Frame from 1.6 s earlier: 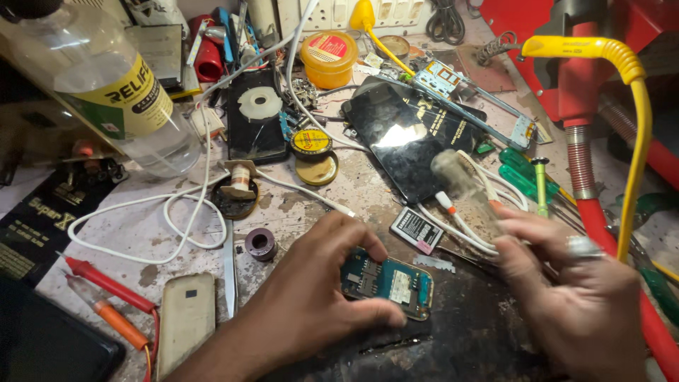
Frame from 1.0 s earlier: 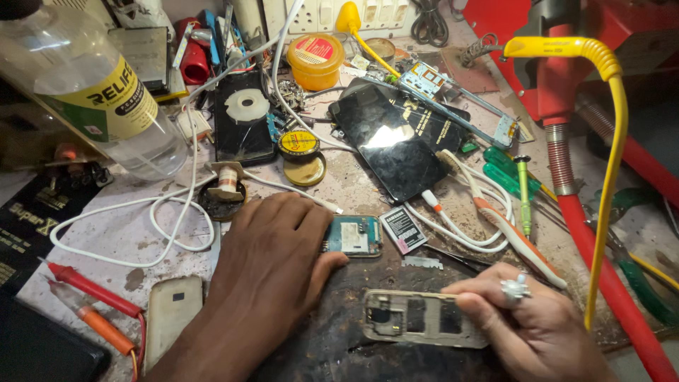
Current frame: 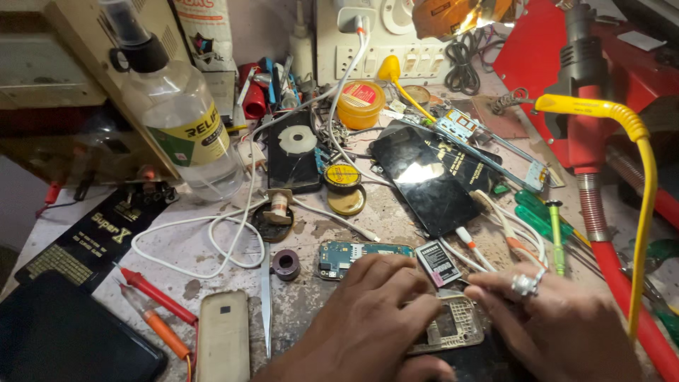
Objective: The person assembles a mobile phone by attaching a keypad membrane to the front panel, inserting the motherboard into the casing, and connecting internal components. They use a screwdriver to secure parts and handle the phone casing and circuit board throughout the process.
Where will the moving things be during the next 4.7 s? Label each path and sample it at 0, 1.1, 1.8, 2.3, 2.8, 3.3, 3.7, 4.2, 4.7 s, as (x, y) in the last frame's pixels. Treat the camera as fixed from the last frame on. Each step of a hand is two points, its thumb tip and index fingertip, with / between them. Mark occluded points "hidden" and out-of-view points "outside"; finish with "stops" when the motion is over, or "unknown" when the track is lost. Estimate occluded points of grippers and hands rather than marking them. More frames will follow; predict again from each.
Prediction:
small wire spool with green label: (279, 206) (279, 206) (281, 205) (320, 190) (314, 209) stops
black smartphone: (423, 180) (430, 156) (422, 149) (429, 159) (431, 159) (442, 175) stops
left hand: (450, 378)/(434, 304) (462, 361)/(436, 317) (305, 214)/(281, 174) (330, 214)/(311, 178) (343, 225)/(308, 205) (227, 165)/(237, 152) (166, 154)/(171, 140) (333, 237)/(328, 219) (336, 251)/(338, 235)
right hand: (473, 294)/(476, 279) (416, 197)/(411, 166) (405, 178)/(397, 157) (419, 190)/(422, 163) (422, 191)/(427, 164) (490, 252)/(468, 230) (588, 349)/(580, 323) outside (597, 221)/(588, 205)

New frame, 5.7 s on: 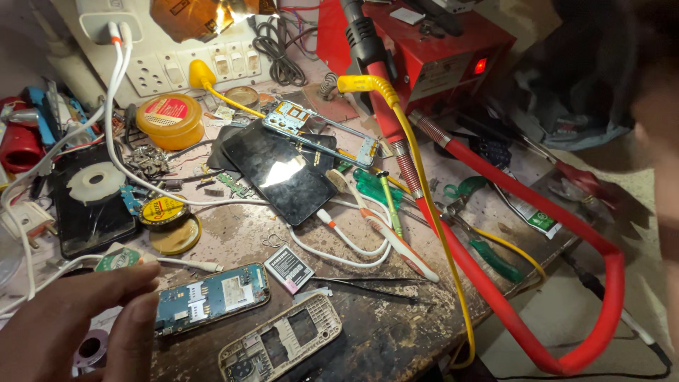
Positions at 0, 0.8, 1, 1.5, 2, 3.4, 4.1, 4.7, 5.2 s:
beige phone front panel: (281, 340) (281, 340) (281, 340) (281, 340) (281, 340) (252, 353) (195, 368) stops
black smartphone: (278, 172) (278, 172) (278, 172) (286, 143) (274, 165) stops
left hand: (153, 294)/(146, 274) outside outside outside (258, 339)/(233, 299) (284, 361)/(262, 313) (246, 307)/(234, 305) (283, 326)/(225, 349) outside

